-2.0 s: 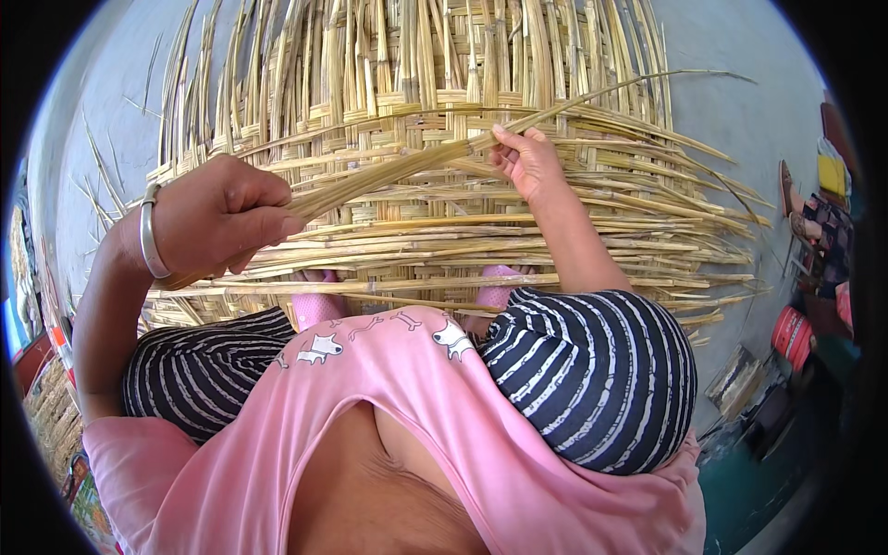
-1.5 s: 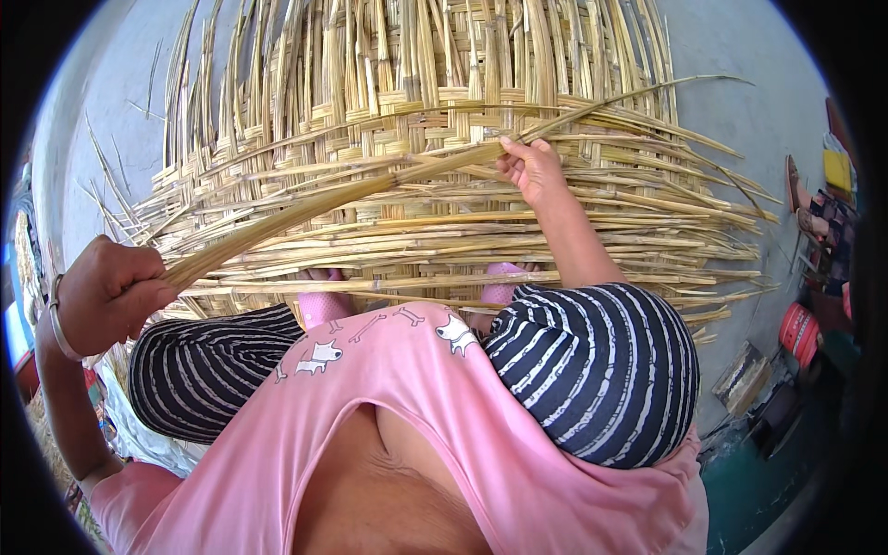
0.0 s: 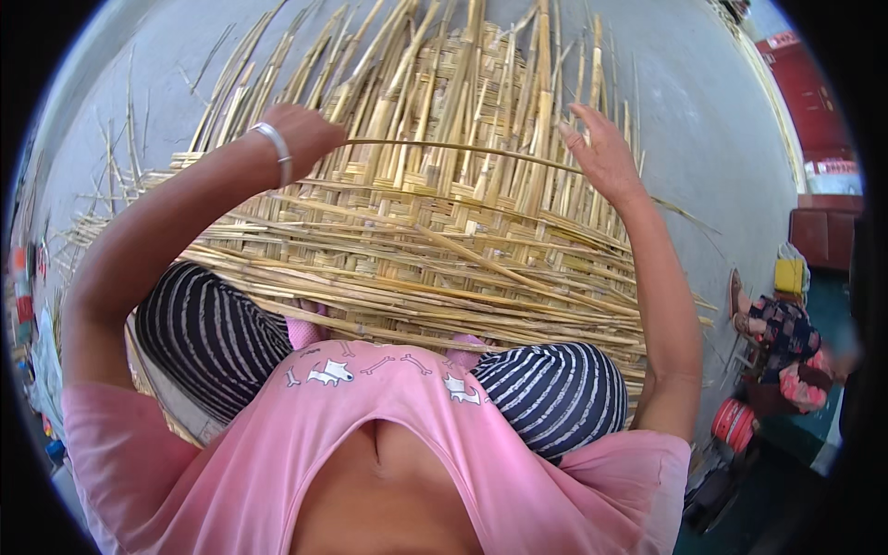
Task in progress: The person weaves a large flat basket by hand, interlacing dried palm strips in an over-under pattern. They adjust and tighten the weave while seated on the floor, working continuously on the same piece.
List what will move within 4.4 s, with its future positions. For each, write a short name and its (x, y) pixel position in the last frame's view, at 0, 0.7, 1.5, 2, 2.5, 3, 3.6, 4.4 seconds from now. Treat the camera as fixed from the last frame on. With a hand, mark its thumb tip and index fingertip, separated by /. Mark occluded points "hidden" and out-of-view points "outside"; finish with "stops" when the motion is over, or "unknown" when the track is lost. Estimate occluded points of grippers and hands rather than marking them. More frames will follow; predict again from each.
long flat dried palm strip: (458, 147) (406, 45) (342, 27) (380, 44) (361, 64) (340, 89) (386, 64) (349, 24)
left hand: (311, 142)/(319, 146) (311, 29)/(331, 43) (367, 37)/(360, 44) (359, 27)/(357, 36) (278, 31)/(293, 26) (228, 45)/(240, 36) (385, 55)/(402, 67) (374, 32)/(370, 39)
right hand: (564, 128)/(579, 105) (515, 68)/(507, 80) (398, 54)/(371, 17) (432, 68)/(432, 87) (453, 117)/(457, 133) (469, 163)/(473, 175) (368, 37)/(373, 34) (383, 45)/(385, 51)

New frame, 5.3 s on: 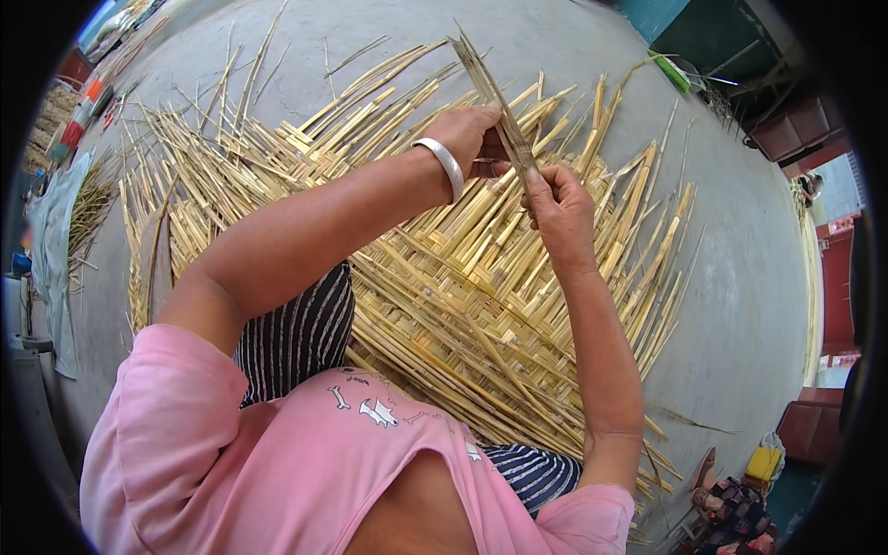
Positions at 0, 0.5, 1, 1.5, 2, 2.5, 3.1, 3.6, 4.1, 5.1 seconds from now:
long flat dried palm strip: (513, 139) (509, 142) (501, 166) (498, 151) (531, 167) (521, 155) (510, 146) (510, 158) (513, 189) (515, 194)
left hand: (494, 102)/(508, 122) (479, 81)/(495, 107) (475, 68)/(486, 102) (541, 164)/(539, 196) (513, 133)/(526, 141) (500, 125)/(506, 134) (492, 102)/(496, 106) (487, 109)/(486, 127) (500, 182)/(483, 151) (452, 67)/(479, 89)
right hand: (528, 173)/(528, 188) (526, 194)/(530, 205) (526, 208)/(534, 217) (544, 200)/(546, 197) (592, 217)/(574, 229) (580, 227)/(580, 232) (570, 239)/(572, 242) (582, 253)/(585, 259) (587, 270)/(591, 275) (577, 275)/(579, 278)

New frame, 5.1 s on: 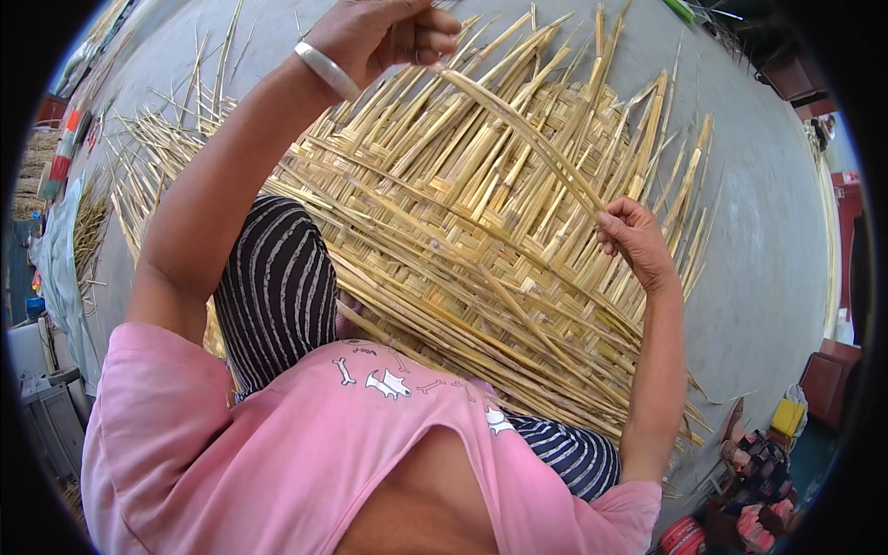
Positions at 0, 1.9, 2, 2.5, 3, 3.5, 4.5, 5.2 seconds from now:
long flat dried palm strip: (520, 128) (631, 180) (626, 181) (598, 184) (572, 174) (578, 174) (577, 174) (510, 189)
left hand: outside/(456, 8) (502, 175)/(489, 159) (500, 171)/(488, 160) (502, 173)/(495, 162) (496, 180)/(491, 169) (506, 172)/(490, 162) (500, 187)/(485, 171) (497, 187)/(491, 177)
right hand: (601, 215)/(603, 218) (616, 228)/(615, 223) (607, 226)/(606, 223) (568, 220)/(566, 219) (556, 202)/(563, 202) (560, 203)/(558, 205) (559, 204)/(558, 208) (484, 229)/(493, 235)

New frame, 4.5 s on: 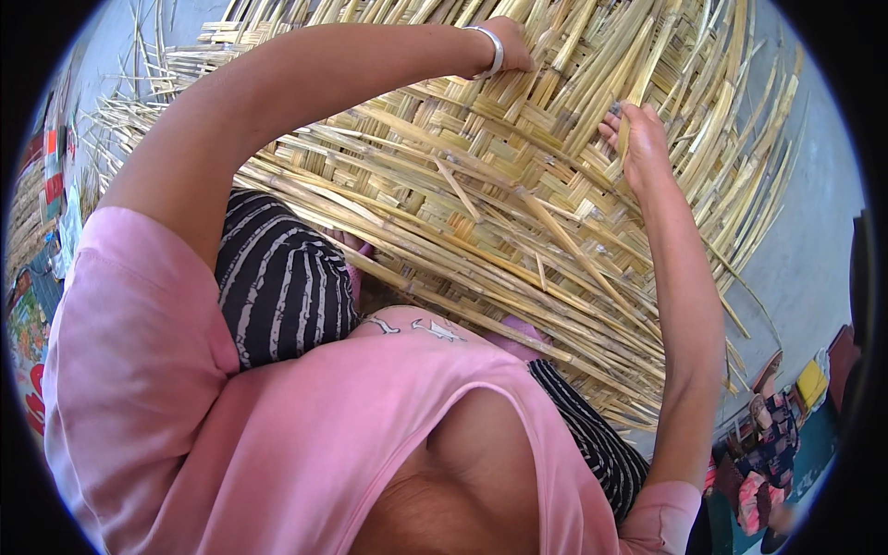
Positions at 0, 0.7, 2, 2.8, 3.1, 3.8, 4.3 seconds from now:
long flat dried palm strip: (649, 62) (555, 73) (537, 78) (539, 73) (603, 52) (656, 42) (655, 46)
left hand: (538, 70)/(515, 46) (535, 71)/(525, 55) (525, 66)/(516, 50) (529, 73)/(514, 53) (544, 48)/(529, 53) (592, 10)/(579, 58) (594, 3)/(602, 56)
right hand: (625, 100)/(621, 102) (520, 128)/(534, 136) (495, 144)/(514, 153) (501, 127)/(509, 156) (570, 100)/(550, 122) (627, 66)/(609, 79) (622, 80)/(612, 77)

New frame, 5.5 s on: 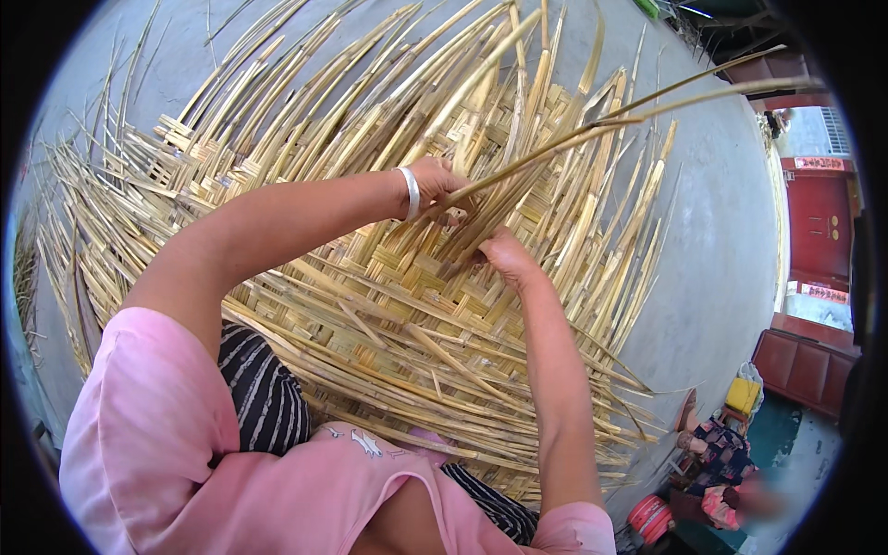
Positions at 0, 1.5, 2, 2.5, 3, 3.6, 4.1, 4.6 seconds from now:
long flat dried palm strip: hidden (330, 188) (320, 185) (305, 169) (335, 182) (349, 211) (335, 202) (334, 204)
left hand: (480, 183)/(468, 184) (300, 164)/(302, 164) (310, 158)/(303, 162) (304, 149)/(303, 156) (375, 192)/(362, 193) (391, 220)/(372, 210) (387, 225)/(396, 202) (388, 352)/(416, 348)
right hand: (463, 239)/(458, 232) (471, 255)/(479, 266) (477, 257)/(489, 269) (477, 256)/(488, 269) (469, 255)/(483, 270) (460, 261)/(476, 273) (463, 265)/(477, 266) (469, 222)/(479, 232)

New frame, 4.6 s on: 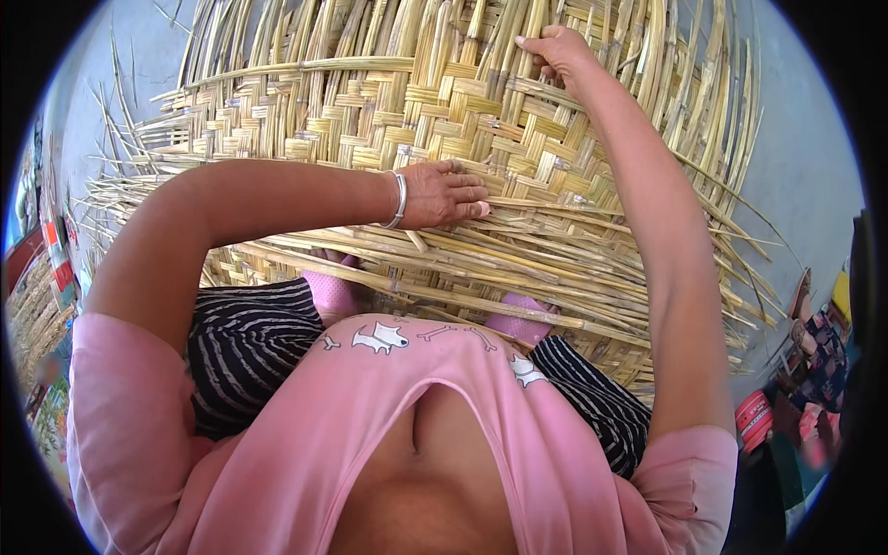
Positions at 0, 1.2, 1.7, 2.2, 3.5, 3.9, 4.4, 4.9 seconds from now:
left hand: (459, 207)/(492, 197) (479, 181)/(483, 145) (482, 178)/(491, 149) (484, 181)/(501, 151) (484, 180)/(486, 137) (486, 177)/(487, 142) (480, 174)/(485, 137) (474, 166)/(470, 124)
right hand: (515, 40)/(534, 50) (526, 50)/(544, 44) (493, 47)/(506, 49) (513, 58)/(533, 61) (478, 120)/(504, 74) (478, 119)/(501, 78) (479, 105)/(513, 74) (474, 106)/(506, 75)

